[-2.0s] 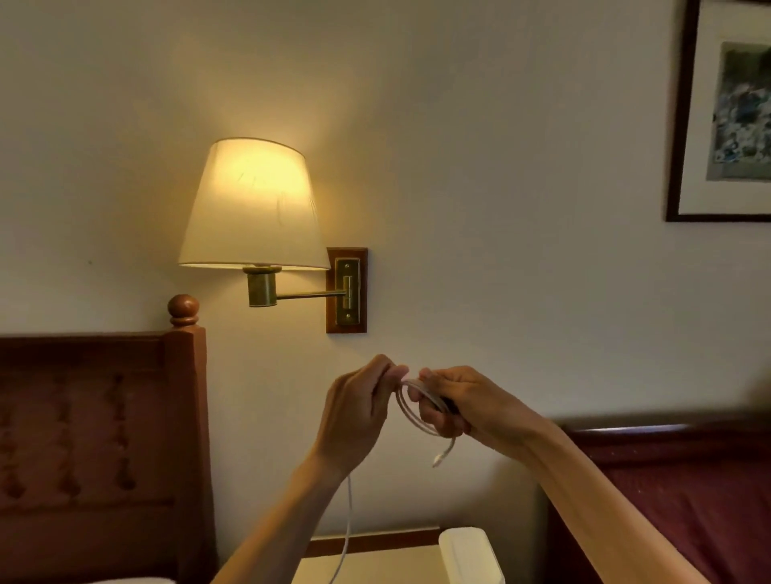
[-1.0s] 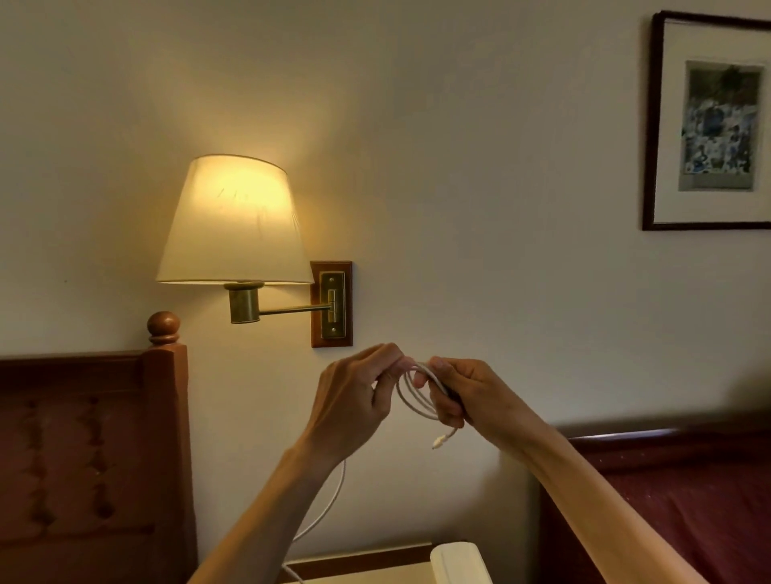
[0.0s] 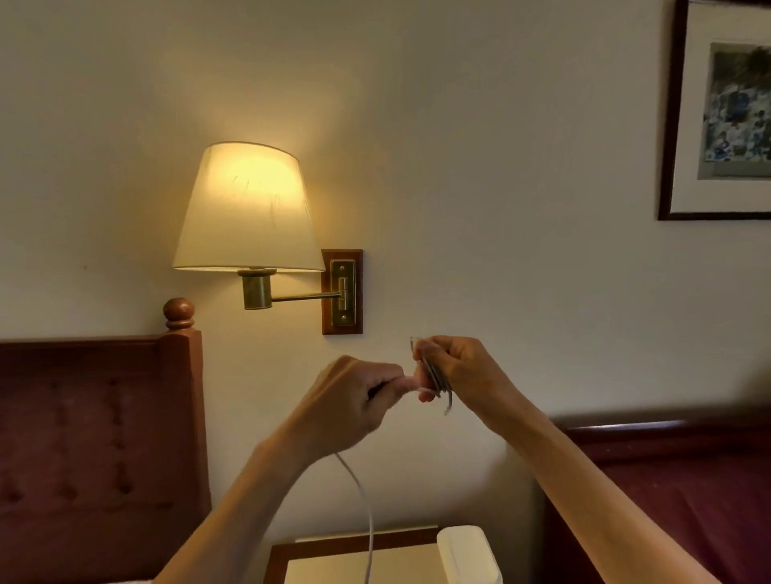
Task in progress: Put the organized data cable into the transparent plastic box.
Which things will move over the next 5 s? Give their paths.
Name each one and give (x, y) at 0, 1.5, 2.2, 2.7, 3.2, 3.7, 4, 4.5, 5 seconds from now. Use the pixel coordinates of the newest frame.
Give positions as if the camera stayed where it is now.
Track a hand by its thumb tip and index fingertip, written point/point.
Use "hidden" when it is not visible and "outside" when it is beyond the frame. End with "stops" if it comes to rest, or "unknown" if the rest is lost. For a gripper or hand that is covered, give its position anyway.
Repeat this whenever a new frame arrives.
white data cable: (431, 377) (380, 436) (388, 417) (383, 412) (394, 368) (365, 402) (364, 398) (365, 400) (357, 395)
left hand: (421, 382)/(403, 410) (364, 396)/(358, 408) (316, 435)/(321, 435) (362, 401)/(391, 413) (368, 490)/(371, 537) (348, 355)/(369, 388) (347, 359)/(346, 397) (343, 365)/(356, 399) (324, 365)/(333, 393)
right hand: (422, 338)/(412, 366) (394, 390)/(385, 428) (410, 390)/(409, 402) (408, 391)/(402, 398) (417, 341)/(405, 353) (376, 367)/(373, 390) (381, 367)/(366, 390) (382, 397)/(383, 394) (362, 498)/(334, 459)

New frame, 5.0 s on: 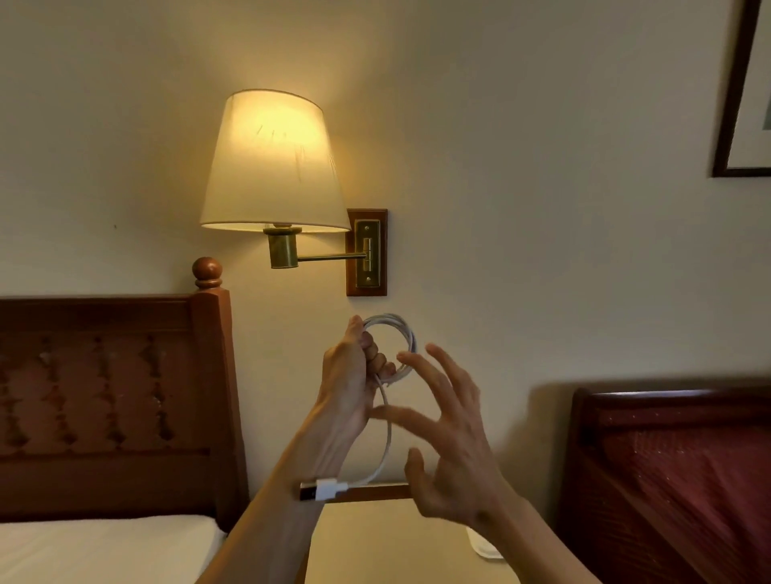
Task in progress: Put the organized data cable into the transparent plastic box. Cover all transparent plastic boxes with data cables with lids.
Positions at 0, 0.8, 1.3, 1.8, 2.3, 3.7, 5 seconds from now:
white data cable: (389, 350) (415, 378) (406, 378) (389, 423) outside outside outside
white plastic lid: (482, 541) (482, 541) (482, 541) (482, 541) (482, 541) (478, 512) outside
left hand: (357, 320)/(367, 346) (385, 349)/(387, 374) (396, 357)/(385, 339) (356, 395)/(356, 388) outside outside outside/(313, 567)
right hand: (397, 446)/(370, 409) (435, 355)/(415, 359) (429, 353)/(404, 351) (410, 395)/(389, 407) outside (463, 535)/(482, 518) outside

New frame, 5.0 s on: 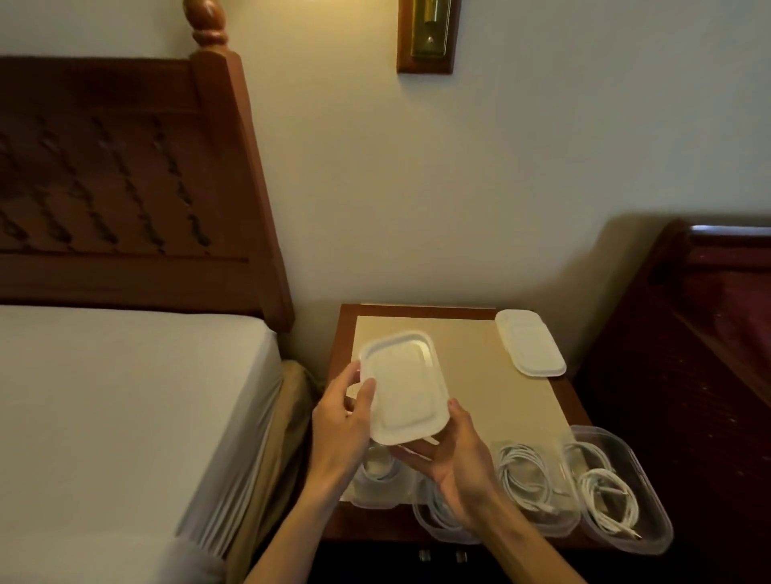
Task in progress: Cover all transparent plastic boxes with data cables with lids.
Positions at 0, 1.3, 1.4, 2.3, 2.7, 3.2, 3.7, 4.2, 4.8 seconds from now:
transparent plastic box: (379, 482) (362, 474) (356, 471) (347, 474) (356, 456) (379, 428) stops
white plastic lid: (404, 387) (362, 444) (356, 442) (349, 445) (356, 428) (378, 404) stops
white plastic lid: (532, 347) (532, 347) (532, 347) (532, 347) (532, 347) (533, 337) (533, 343) (526, 346) (451, 476)
left hand: (373, 373)/(361, 357) (335, 432)/(340, 434) (332, 432)/(334, 430) (324, 433)/(328, 419) (329, 416)/(331, 409) (349, 417)/(347, 415) (342, 426)/(336, 423) (398, 379)/(389, 361) (409, 451)/(418, 445)
right hand: (444, 401)/(414, 400) (398, 455)/(396, 422) (387, 455)/(388, 422) (366, 446)/(382, 395) (381, 404)/(380, 370) (514, 355)/(545, 345) (514, 366)/(550, 346) (556, 375)/(515, 354) (507, 479)/(493, 466)

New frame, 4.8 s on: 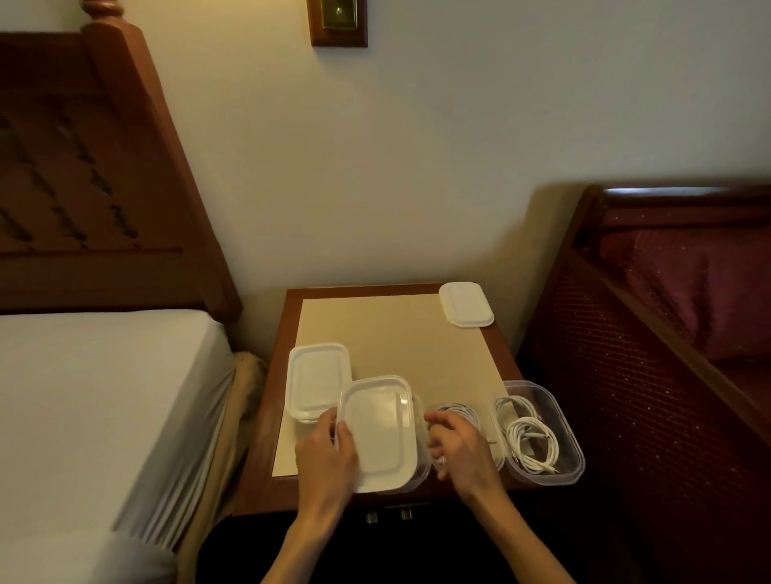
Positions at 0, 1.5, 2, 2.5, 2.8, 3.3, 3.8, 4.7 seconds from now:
transparent plastic box: (318, 402) (318, 402) (318, 402) (318, 397) (313, 393) (305, 396) (307, 395) (308, 383)
transparent plastic box: (404, 460) (369, 493) (367, 495) (371, 473) (383, 404) (385, 396) (385, 397) (376, 378)
white plastic lid: (318, 380) (318, 380) (318, 380) (314, 378) (311, 376) (306, 375) (310, 375) (308, 361)
white plastic lid: (378, 434) (367, 463) (366, 465) (370, 449) (383, 382) (383, 374) (384, 376) (376, 357)
white plastic lid: (466, 303) (466, 303) (466, 303) (466, 303) (466, 303) (458, 294) (461, 298) (471, 374)
left hand: (341, 417)/(350, 411) (335, 448)/(340, 431) (337, 448)/(340, 436) (321, 395)/(319, 372) (317, 392)/(318, 367) (380, 371)/(369, 341) (383, 373)/(372, 344) (440, 369)/(443, 376)
right hand: (424, 428)/(420, 421) (401, 441)/(407, 403) (400, 467)/(396, 417) (343, 479)/(348, 460) (364, 385)/(366, 356) (439, 314)/(454, 305) (450, 318)/(479, 310) (509, 393)/(470, 387)

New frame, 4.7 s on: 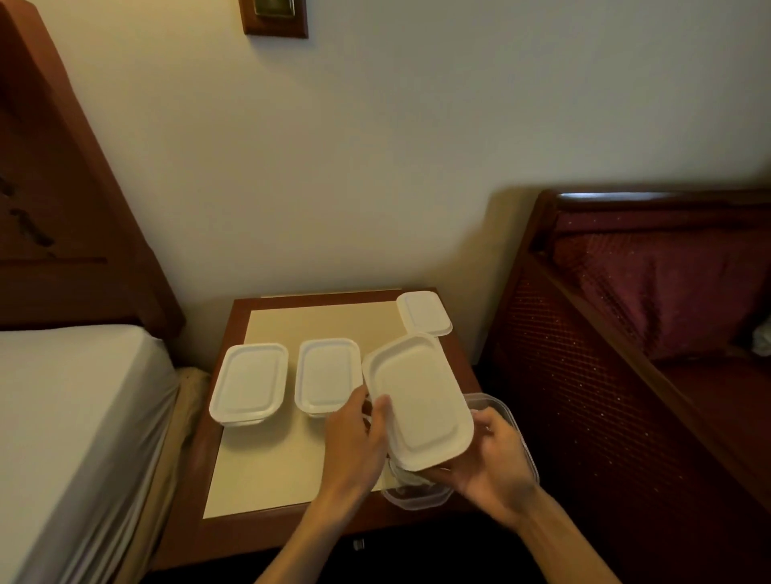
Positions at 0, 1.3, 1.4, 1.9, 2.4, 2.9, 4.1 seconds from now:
transparent plastic box: (417, 489) (352, 511) (351, 514) (345, 515) (304, 506) stops
transparent plastic box: (494, 421) (494, 421) (494, 421) (494, 421) (494, 421) (494, 421) (498, 478)
white plastic lid: (417, 401) (350, 478) (350, 481) (344, 484) (304, 483) stops
white plastic lid: (424, 313) (424, 313) (424, 313) (424, 313) (419, 311) (414, 329) (489, 446)
left hand: (388, 391)/(392, 398) (316, 461)/(320, 469) (316, 461)/(321, 461) (312, 462)/(309, 427) (335, 401)/(314, 379) (357, 406)/(342, 373) (459, 431)/(451, 420)
right hand: (461, 415)/(421, 410) (382, 443)/(383, 440) (383, 445)/(382, 440) (374, 444)/(369, 412) (401, 344)/(406, 333) (397, 348)/(424, 335) (523, 436)/(519, 444)

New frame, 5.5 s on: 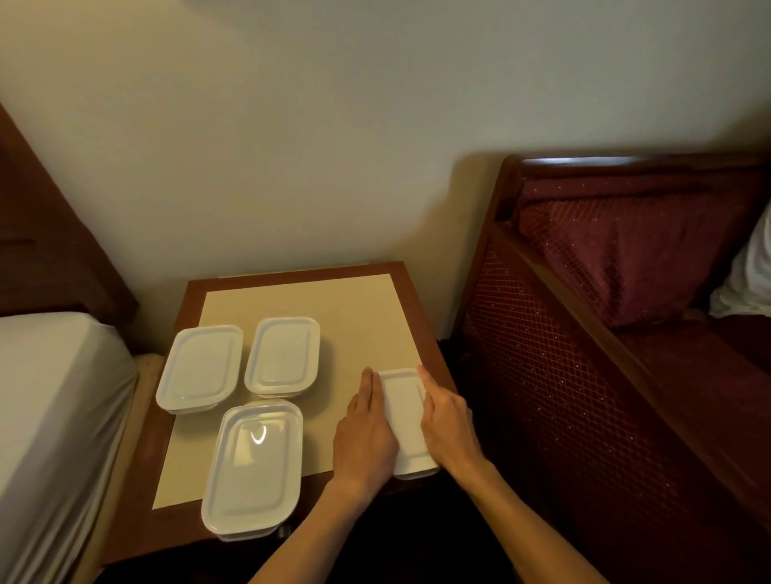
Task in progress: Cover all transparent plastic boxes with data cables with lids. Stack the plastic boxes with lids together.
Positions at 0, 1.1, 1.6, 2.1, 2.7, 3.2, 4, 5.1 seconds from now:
transparent plastic box: (200, 391) (191, 387) (275, 374) (271, 381) stops
transparent plastic box: (282, 378) (287, 370) (304, 340) (284, 357) stops
transparent plastic box: (254, 490) (254, 490) (254, 490) (254, 490) (252, 480) (274, 337) stops
transparent plastic box: (407, 448) (400, 422) (400, 422) (400, 422) (400, 422) (400, 422) (397, 431) (230, 319)
white plastic lid: (200, 367) (204, 364) (283, 356) hidden hidden hidden hidden hidden
white plastic lid: (282, 354) (283, 347) (297, 317) (275, 331) (263, 336) hidden hidden hidden
white plastic lid: (253, 466) (253, 466) (253, 466) (253, 466) (252, 448) (276, 308) (283, 309) (274, 288)
white plastic lid: (405, 420) (407, 401) (407, 401) (407, 401) (407, 401) (407, 401) (400, 403) (240, 286)
left hand: (386, 412)/(371, 366) (177, 381)/(186, 375) (262, 366)/(267, 364) (209, 416)/(206, 399) (212, 427)/(207, 397) (212, 423)/(209, 397) (213, 426)/(211, 402) (212, 421)/(209, 395)
right hand: (429, 390)/(422, 360) (310, 346)/(314, 344) (320, 318)/(324, 315) (301, 332)/(313, 317) (295, 432)/(295, 448) (305, 307)/(307, 307) (363, 394)/(416, 348) (228, 248)/(296, 230)

